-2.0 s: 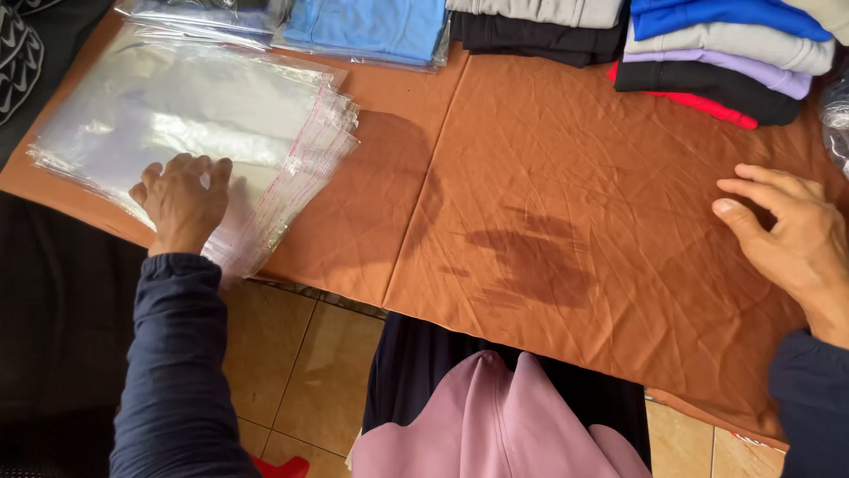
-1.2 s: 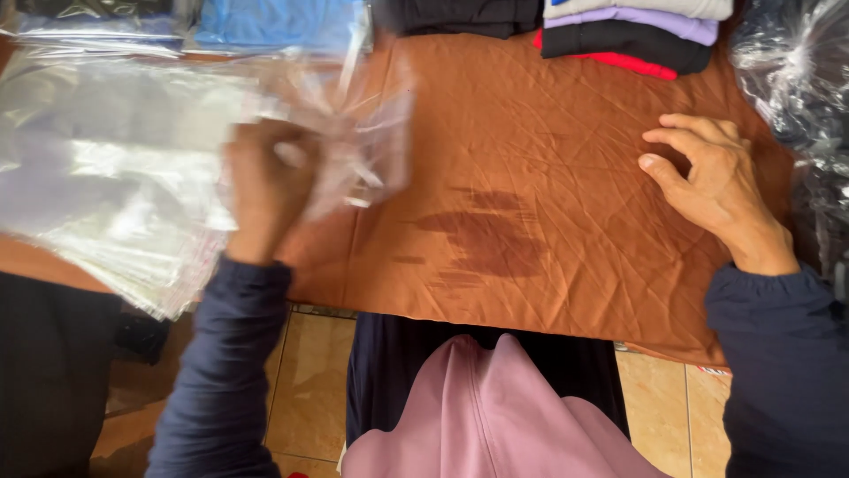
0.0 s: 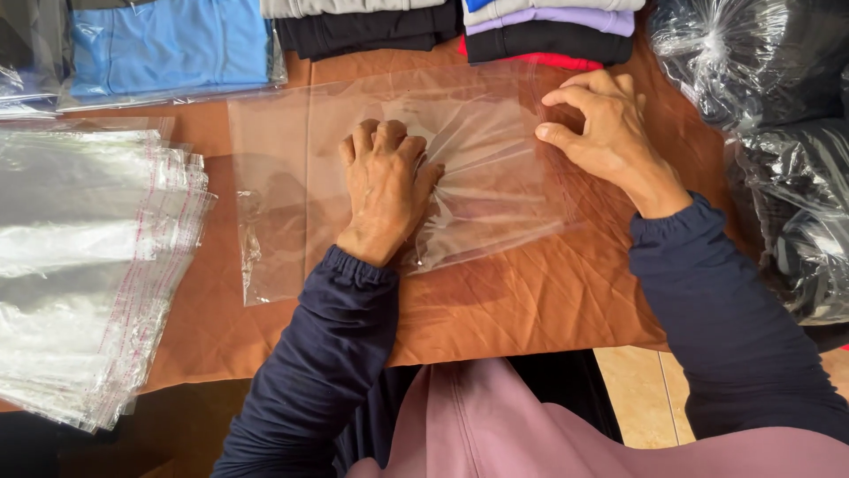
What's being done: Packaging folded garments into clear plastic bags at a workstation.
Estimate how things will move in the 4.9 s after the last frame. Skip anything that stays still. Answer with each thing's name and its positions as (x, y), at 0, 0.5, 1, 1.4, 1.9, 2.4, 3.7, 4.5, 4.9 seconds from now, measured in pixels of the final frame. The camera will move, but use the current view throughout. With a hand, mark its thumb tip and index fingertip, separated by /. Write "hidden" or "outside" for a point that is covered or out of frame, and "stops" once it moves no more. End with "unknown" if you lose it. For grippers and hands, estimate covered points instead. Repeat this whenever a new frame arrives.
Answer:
clear plastic bag: (395, 183) (418, 186) (440, 188) (405, 211) (385, 210) (406, 219) stops
folded black boxer briefs with grey waistband: hidden hidden hidden hidden outside outside (491, 168) (510, 177) (506, 176)
left hand: (438, 166)/(418, 156) (448, 150)/(445, 149) (352, 163)/(335, 156) (347, 166)/(346, 134) (377, 150)/(378, 149) (374, 139)/(377, 132) (422, 149)/(403, 133) (480, 200)/(456, 168) (476, 201)/(456, 165)
right hand: (540, 134)/(546, 107) (529, 134)/(535, 138) (548, 133)/(550, 107) (535, 144)/(543, 146) (452, 49)/(448, 15) outside (515, 174)/(504, 129) (511, 191)/(515, 181) (500, 195)/(509, 174)

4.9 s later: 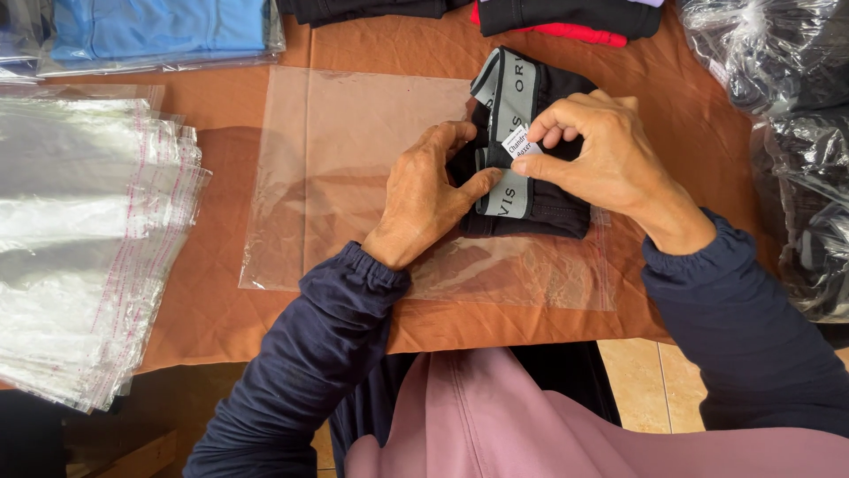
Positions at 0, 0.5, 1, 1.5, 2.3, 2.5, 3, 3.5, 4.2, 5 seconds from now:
clear plastic bag: (430, 189) (430, 189) (430, 189) (430, 189) (430, 189) (430, 189) (385, 174) (392, 161) (383, 161) (383, 161)
folded black boxer briefs with grey waistband: (531, 146) (532, 149) (538, 151) (533, 139) (540, 143) (563, 117) (685, 105) (672, 112) (630, 144) (581, 211)
left hand: (494, 173)/(473, 134) (498, 173)/(472, 117) (499, 180)/(477, 108) (492, 169)/(454, 108) (492, 176)/(459, 103) (471, 141)/(437, 83) (354, 182)/(321, 147) (541, 225)/(500, 228) (575, 221)/(564, 213) (538, 222)/(534, 212)
right hand: (520, 167)/(531, 144) (559, 127)/(562, 115) (576, 130)/(595, 144) (589, 78)/(577, 83) (551, 142)/(539, 125) (575, 129)/(565, 106) (693, 105)/(686, 65) (668, 120)/(665, 86) (692, 106)/(649, 81) (601, 192)/(590, 185)

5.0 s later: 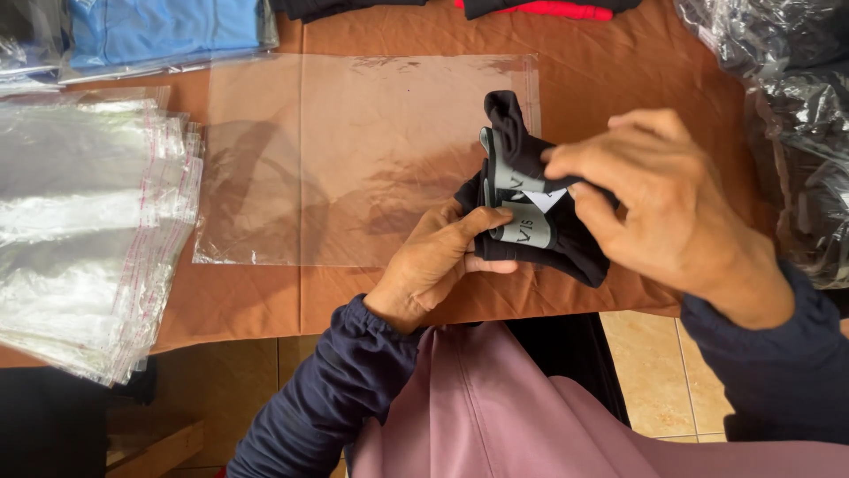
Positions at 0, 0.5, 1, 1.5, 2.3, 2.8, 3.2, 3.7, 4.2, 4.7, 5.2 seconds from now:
folded black boxer briefs with grey waistband: (544, 199) (530, 179) (534, 182) (526, 175) (531, 203) (520, 205) (513, 208) (511, 196) (631, 166) (627, 180) (594, 165)
left hand: (511, 211)/(511, 202) (497, 210)/(497, 196) (499, 217)/(501, 205) (500, 214)/(503, 204) (525, 201)/(525, 192) (502, 195)/(502, 201) (490, 189)/(495, 195) (485, 196)/(491, 196) (484, 199)/(458, 190) (492, 210)/(482, 218) (472, 222)/(480, 226)
right hand: (570, 178)/(557, 173) (558, 130)/(559, 64) (523, 122)/(521, 91) (525, 119)/(532, 92) (535, 177)/(534, 142) (540, 210)/(530, 184) (534, 215)/(518, 196) (537, 228)/(521, 180) (659, 201)/(670, 139) (650, 217)/(664, 155) (630, 193)/(635, 139)

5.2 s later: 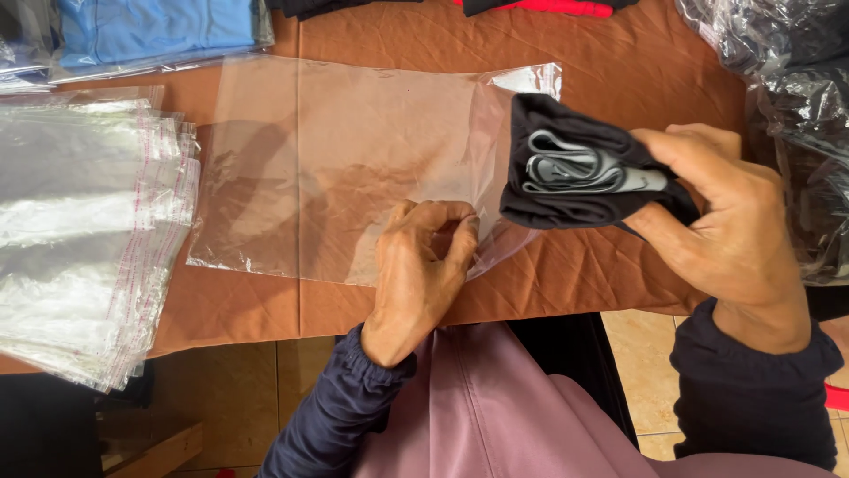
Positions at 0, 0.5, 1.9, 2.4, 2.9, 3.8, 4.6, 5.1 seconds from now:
clear plastic bag: (374, 173) (392, 179) (367, 184) (369, 185) (388, 187) (362, 203) (386, 201) (410, 207)
folded black boxer briefs with grey waistband: (590, 169) (553, 192) (487, 182) (432, 180) (387, 179) (353, 182) (332, 203) (345, 191)
left hand: (467, 224)/(475, 229) (475, 227)/(476, 246) (489, 190)/(478, 198) (513, 204)/(501, 200) (593, 238)/(580, 225) (584, 275)/(615, 266) (556, 363)/(502, 234) (278, 258)/(211, 193)
right hand: (626, 197)/(632, 143) (563, 211)/(562, 162) (530, 200)/(512, 173) (512, 189)/(498, 172) (515, 174)/(501, 148) (484, 193)/(467, 163) (402, 245)/(365, 170) (435, 271)/(396, 221)

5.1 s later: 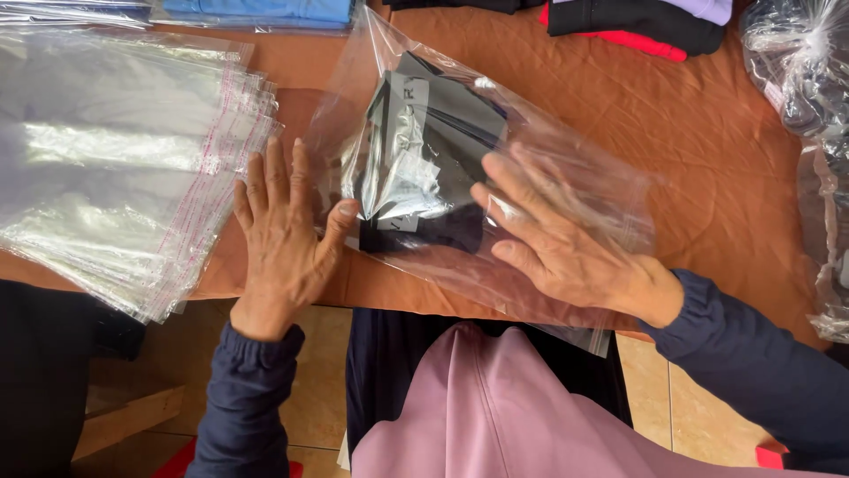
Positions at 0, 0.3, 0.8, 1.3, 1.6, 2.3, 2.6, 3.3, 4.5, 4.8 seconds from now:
clear plastic bag: (480, 186) (480, 191) (479, 182) (487, 187) (494, 182) (503, 181) (503, 182) (496, 180) (496, 180) (490, 189)
folded black boxer briefs with grey waistband: (431, 157) (431, 161) (426, 154) (441, 159) (441, 159) (442, 162) (444, 160) (453, 160) stops
left hand: (352, 208)/(300, 140) (360, 214)/(314, 157) (375, 239)/(324, 174) (388, 259)/(335, 192) (354, 176)/(320, 133) (362, 26)/(352, 60) (363, 35)/(358, 59) (301, 158)/(292, 151) (412, 226)/(367, 160) (475, 243)/(448, 166)
right hand: (495, 245)/(479, 187) (459, 243)/(434, 177) (448, 233)/(445, 166) (546, 242)/(533, 182) (704, 159)/(682, 157) (638, 113)/(636, 114) (651, 114)/(648, 120) (654, 138)/(660, 127) (554, 306)/(561, 266) (548, 326)/(541, 274)

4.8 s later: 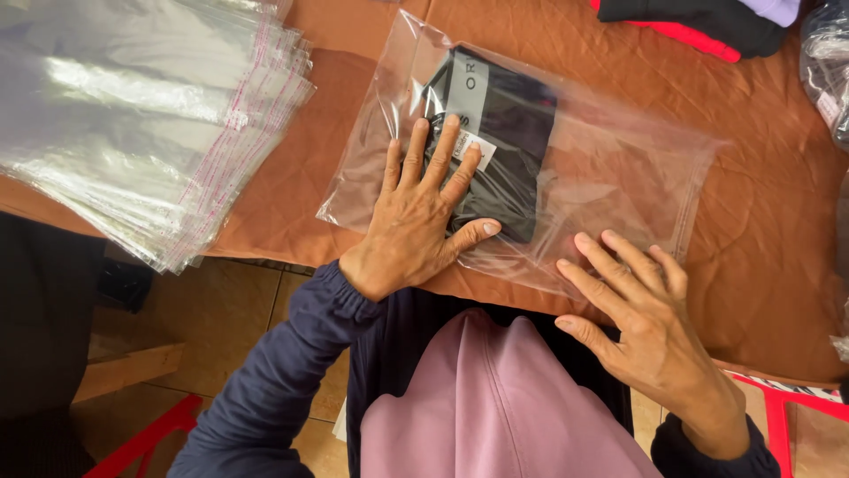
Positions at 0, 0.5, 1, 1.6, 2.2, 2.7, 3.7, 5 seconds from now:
clear plastic bag: (524, 173) (534, 173) (544, 164) (574, 177) (577, 166) (573, 160) (560, 168) (568, 186)
folded black boxer briefs with grey waistband: (487, 143) (492, 148) (487, 148) (526, 174) (532, 173) (530, 171) (512, 179) (515, 202)
left hand: (498, 227)/(480, 144) (496, 205)/(476, 120) (448, 192)/(420, 103) (443, 233)/(420, 170) (458, 257)/(450, 181) (531, 317)/(513, 215) (525, 308)/(519, 226) (402, 177)/(392, 196)
right hand: (562, 318)/(561, 265) (580, 320)/(583, 268) (636, 292)/(633, 297) (737, 249)/(742, 245) (589, 276)/(614, 248) (593, 252)/(615, 209) (595, 259)/(600, 234) (661, 207)/(663, 225)

